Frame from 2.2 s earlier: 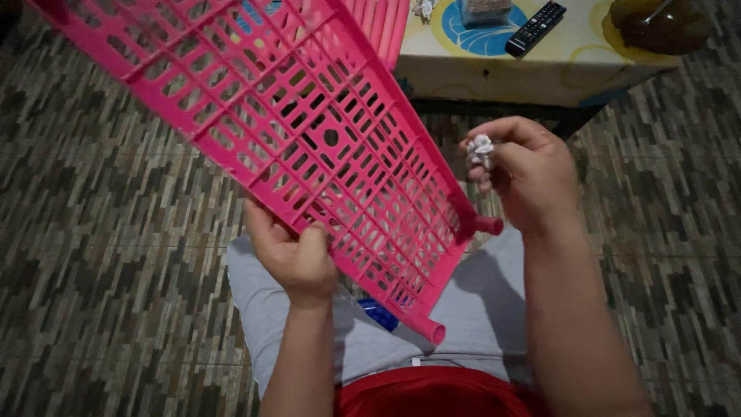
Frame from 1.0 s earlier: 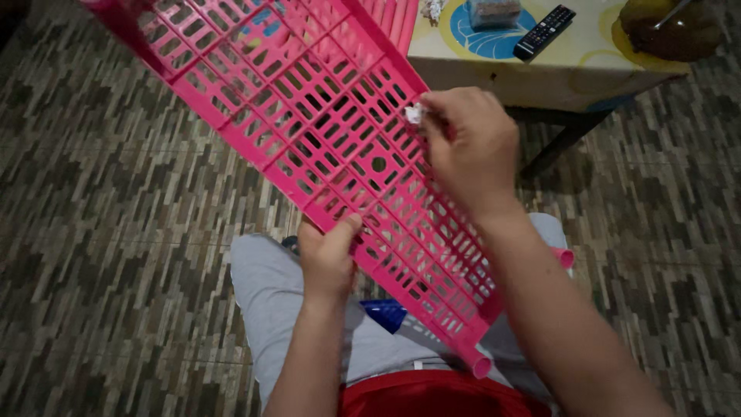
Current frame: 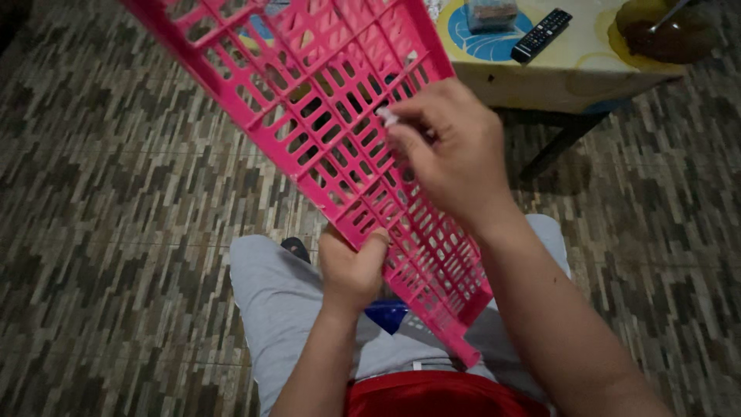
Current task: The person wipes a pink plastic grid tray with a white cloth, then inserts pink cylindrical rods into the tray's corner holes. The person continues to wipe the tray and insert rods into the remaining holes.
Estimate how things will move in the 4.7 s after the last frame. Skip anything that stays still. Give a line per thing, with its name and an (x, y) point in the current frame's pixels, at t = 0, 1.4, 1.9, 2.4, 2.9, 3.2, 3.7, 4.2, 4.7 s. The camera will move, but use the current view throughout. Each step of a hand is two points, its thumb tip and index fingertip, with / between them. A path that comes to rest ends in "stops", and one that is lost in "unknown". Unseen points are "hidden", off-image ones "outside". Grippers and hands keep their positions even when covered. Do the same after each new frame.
pink plastic grid tray: (401, 171) (423, 165) (418, 159) (411, 165) (409, 165) (410, 166) (413, 178) (411, 173) (419, 181)
small crumpled white cloth: (388, 117) (333, 176) (337, 202) (354, 193) (357, 222) (367, 207) (419, 138) (363, 151) (414, 127)
left hand: (381, 231)/(385, 212) (411, 240)/(404, 215) (399, 229)/(393, 207) (393, 228)/(394, 203) (393, 227)/(393, 210) (385, 228)/(390, 206) (377, 225)/(381, 200) (397, 234)/(399, 209) (389, 233)/(390, 204)
right hand: (390, 131)/(393, 113) (344, 186)/(336, 167) (358, 214)/(351, 208) (378, 196)/(355, 180) (359, 222)/(354, 211) (374, 217)/(368, 198) (423, 156)/(415, 132) (379, 149)/(365, 139) (416, 130)/(410, 120)

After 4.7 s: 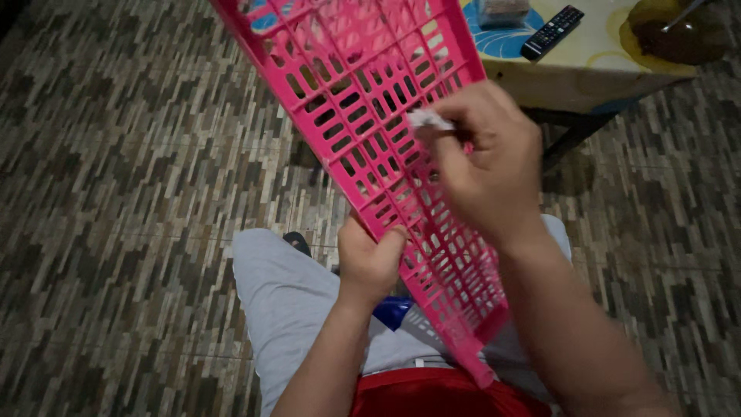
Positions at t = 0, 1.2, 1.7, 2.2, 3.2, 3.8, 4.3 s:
pink plastic grid tray: (428, 176) (419, 169) (423, 169) (425, 177) (375, 152) (395, 163) (517, 156)
small crumpled white cloth: (428, 120) (450, 126) (480, 98) (456, 103) (444, 287) (485, 258) (639, 227)
left hand: (397, 228)/(398, 199) (385, 224)/(386, 206) (388, 226)/(392, 210) (390, 230)/(396, 219) (382, 190)/(349, 165) (405, 213)/(391, 188) (256, 228)/(332, 194)
right hand: (430, 124)/(425, 113) (452, 129)/(447, 123) (471, 101)/(473, 95) (455, 93)/(449, 92) (449, 285)/(444, 280) (502, 220)/(475, 224) (655, 192)/(626, 202)

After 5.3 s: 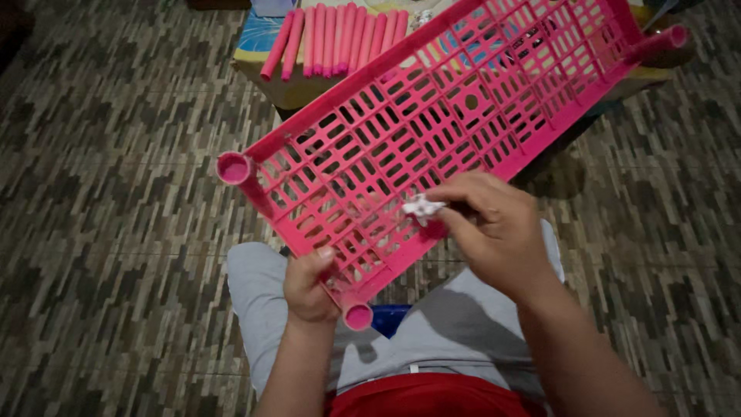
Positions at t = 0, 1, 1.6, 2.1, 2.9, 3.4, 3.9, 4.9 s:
pink plastic grid tray: (470, 102) (464, 112) (471, 106) (485, 117) (489, 113) (480, 115) (482, 138) (494, 140)
small crumpled white cloth: (423, 208) (387, 254) (423, 219) (388, 259) (425, 207) (413, 223) (430, 278) (383, 264)
left hand: (325, 256)/(330, 203) (356, 250)/(362, 206) (350, 257)/(344, 205) (366, 257)/(368, 210) (356, 250)/(369, 208) (348, 248)/(366, 206) (353, 243)/(371, 205) (330, 246)/(375, 210)
right hand: (442, 209)/(435, 195) (407, 247)/(404, 239) (425, 227)/(436, 226) (396, 253)/(393, 243) (432, 220)/(430, 209) (413, 248)/(413, 217) (420, 282)/(420, 270) (396, 274)/(381, 264)

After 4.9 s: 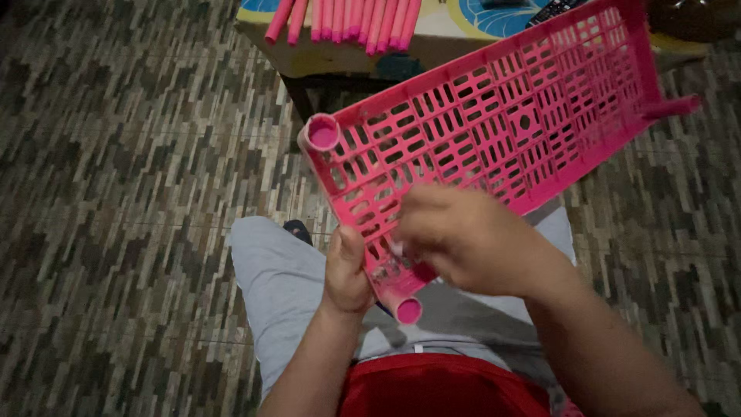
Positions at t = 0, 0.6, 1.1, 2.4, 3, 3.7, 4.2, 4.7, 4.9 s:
pink plastic grid tray: (524, 120) (522, 122) (533, 128) (535, 85) (542, 129) (547, 132) (531, 127) (533, 126) (546, 121)
small crumpled white cloth: (398, 249) (415, 255) hidden (431, 261) (415, 267) (397, 273) hidden hidden hidden
left hand: (342, 228)/(389, 191) (348, 227)/(392, 184) (361, 234)/(403, 192) (369, 228)/(375, 188) (387, 231)/(402, 199) (386, 225)/(402, 203) (390, 229)/(406, 200) (398, 234)/(413, 201) (406, 230)/(412, 218)
right hand: (411, 260)/(397, 249) (431, 266)/(406, 266) (430, 289)/(418, 277) (459, 260)/(428, 254) (416, 291)/(401, 289) (430, 281)/(401, 273) (425, 290)/(399, 281) (423, 296)/(415, 302) (430, 284)/(417, 288)

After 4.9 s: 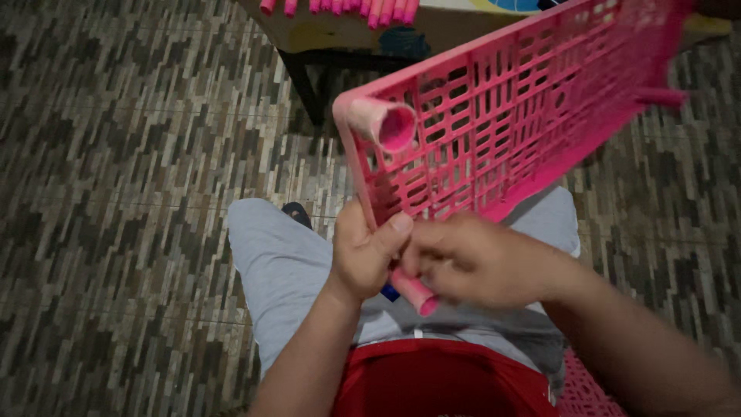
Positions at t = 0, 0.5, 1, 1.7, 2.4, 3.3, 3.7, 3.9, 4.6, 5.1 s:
pink plastic grid tray: (558, 100) (574, 84) (587, 100) (575, 106) (556, 89) (549, 101) (547, 100) (544, 102) (554, 118) (564, 125)
small crumpled white cloth: hidden hidden hidden (384, 262) (448, 205) (466, 170) (444, 161) (433, 170) (394, 124) (394, 123)
left hand: (406, 214)/(413, 202) (370, 207)/(389, 167) (369, 203)/(396, 173) (377, 207)/(399, 184) (359, 202)/(374, 158) (364, 216)/(380, 175) (369, 216)/(383, 176) (373, 214)/(386, 179) (398, 230)/(408, 196) (401, 227)/(411, 194)
right hand: (430, 270)/(417, 274) (431, 244)/(428, 244) (418, 281)/(386, 277) (401, 271)/(389, 255) (467, 218)/(458, 202) (472, 174)/(455, 167) (447, 175)/(453, 138) (434, 181)/(435, 162) (404, 141)/(410, 126) (409, 131)/(408, 112)

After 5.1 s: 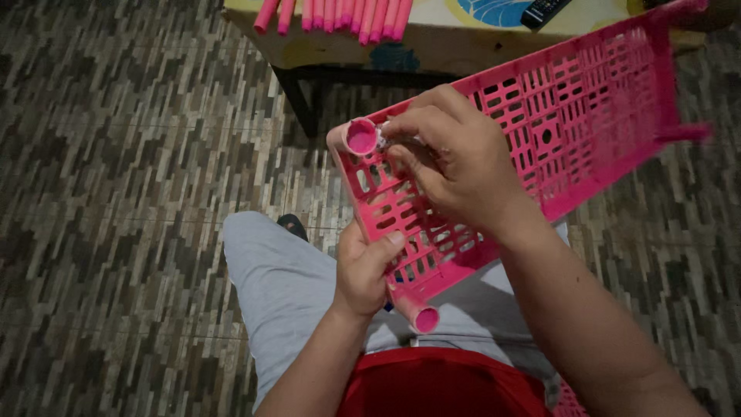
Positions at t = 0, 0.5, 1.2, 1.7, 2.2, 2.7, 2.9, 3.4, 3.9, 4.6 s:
pink plastic grid tray: (546, 136) (541, 142) (529, 146) (508, 135) (513, 130) (511, 122) (506, 121) (509, 132) (493, 134) (501, 134)
small crumpled white cloth: (383, 138) (425, 189) (458, 140) (401, 223) (519, 64) (430, 145) (379, 226) (440, 116) (486, 114) hidden
left hand: (394, 237)/(402, 205) (391, 236)/(401, 205) (395, 233)/(404, 211) (361, 237)/(366, 199) (343, 237)/(352, 195) (333, 217)/(350, 180) (325, 212)/(350, 174) (341, 223)/(360, 190) (345, 231)/(358, 192) (327, 227)/(362, 189)
right hand: (398, 145)/(397, 127) (440, 184)/(431, 181) (445, 150)/(441, 131) (410, 225)/(399, 221) (516, 61)/(521, 51) (433, 142)/(424, 134) (390, 220)/(376, 215) (438, 115)/(446, 111) (463, 103)/(465, 99) (367, 227)/(362, 211)

